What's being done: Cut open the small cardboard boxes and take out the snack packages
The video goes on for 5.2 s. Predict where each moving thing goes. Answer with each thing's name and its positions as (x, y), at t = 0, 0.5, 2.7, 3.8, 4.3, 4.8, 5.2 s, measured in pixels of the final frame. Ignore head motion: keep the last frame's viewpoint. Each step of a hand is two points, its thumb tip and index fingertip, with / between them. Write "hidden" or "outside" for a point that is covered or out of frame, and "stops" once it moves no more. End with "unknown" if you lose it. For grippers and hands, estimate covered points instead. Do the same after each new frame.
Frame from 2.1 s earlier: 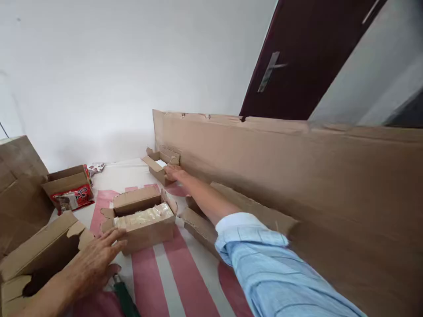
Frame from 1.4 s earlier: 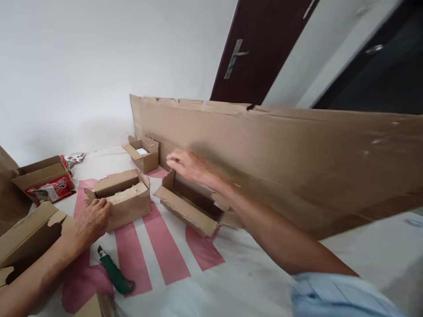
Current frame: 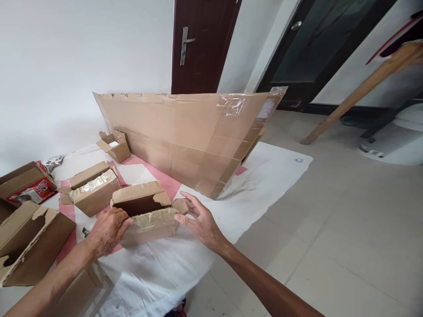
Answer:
open cardboard box with torn flaps: (147, 216) (146, 218) (158, 177) stops
open cardboard box with notched flaps: (32, 242) (32, 242) (34, 250) outside (4, 178) (23, 167) (23, 167)
left hand: (131, 218)/(124, 231) (132, 240)/(132, 242) (19, 279)/(25, 272) outside outside (12, 194)/(4, 177) outside
right hand: (175, 213)/(178, 193) (173, 233)/(166, 210) unknown

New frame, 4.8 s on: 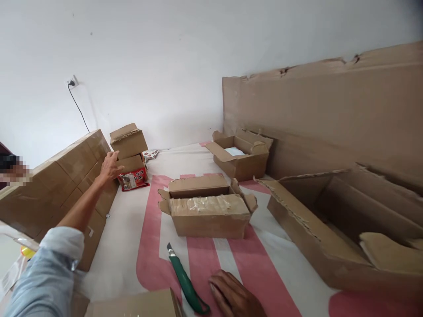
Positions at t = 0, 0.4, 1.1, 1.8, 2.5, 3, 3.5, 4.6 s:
small taped cardboard box: (135, 306) (135, 306) (154, 313) outside outside outside outside outside
green utility knife: (186, 283) (186, 283) (182, 283) outside outside outside hidden outside
left hand: (122, 167)/(120, 151) outside/(81, 290) outside outside outside outside outside outside
right hand: (214, 284)/(204, 281) (212, 288)/(211, 296) (189, 299)/(187, 289) outside/(193, 312) outside outside unknown

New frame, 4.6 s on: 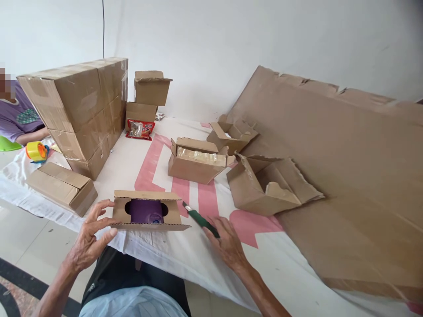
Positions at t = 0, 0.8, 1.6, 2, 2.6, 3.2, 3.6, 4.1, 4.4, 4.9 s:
small taped cardboard box: (147, 212) (151, 210) (155, 218) (158, 221) (153, 231) (154, 222) (155, 222) (164, 222) stops
green utility knife: (201, 220) hidden hidden hidden hidden hidden (210, 226) stops
purple soft package: (146, 212) (146, 212) (146, 212) (151, 214) (149, 214) (147, 215) (160, 207) (151, 191) (143, 174) (149, 157)
left hand: (116, 228)/(123, 226) (123, 230)/(125, 186) (132, 243)/(130, 190) (139, 252)/(133, 194) (145, 265)/(135, 198) (141, 249)/(131, 193) (138, 242)/(127, 188) (148, 196)/(134, 170) (129, 180)/(128, 160) (132, 157)/(137, 150)
right hand: (204, 224)/(203, 219) (161, 224)/(153, 196) (181, 208)/(182, 212) (164, 219)/(157, 204) unknown

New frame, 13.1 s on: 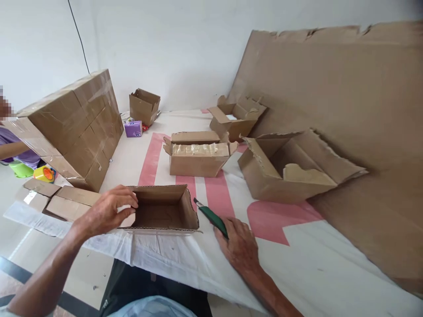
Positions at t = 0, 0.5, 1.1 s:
left hand: (137, 206)/(139, 211) (136, 223)/(138, 201) (130, 231)/(130, 222)

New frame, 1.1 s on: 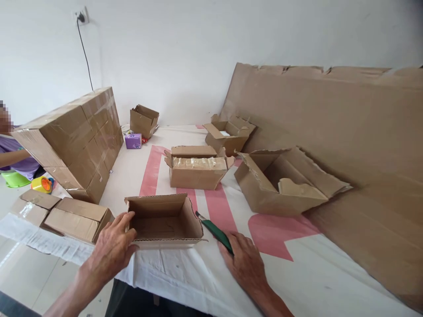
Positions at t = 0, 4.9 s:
small taped cardboard box: (163, 221) (115, 152)
green utility knife: (216, 233) (184, 228)
small taped cardboard box: (78, 220) (130, 251)
left hand: (134, 246)/(133, 236) (108, 236)/(110, 222)
right hand: (221, 241)/(221, 233) (181, 242)/(184, 238)

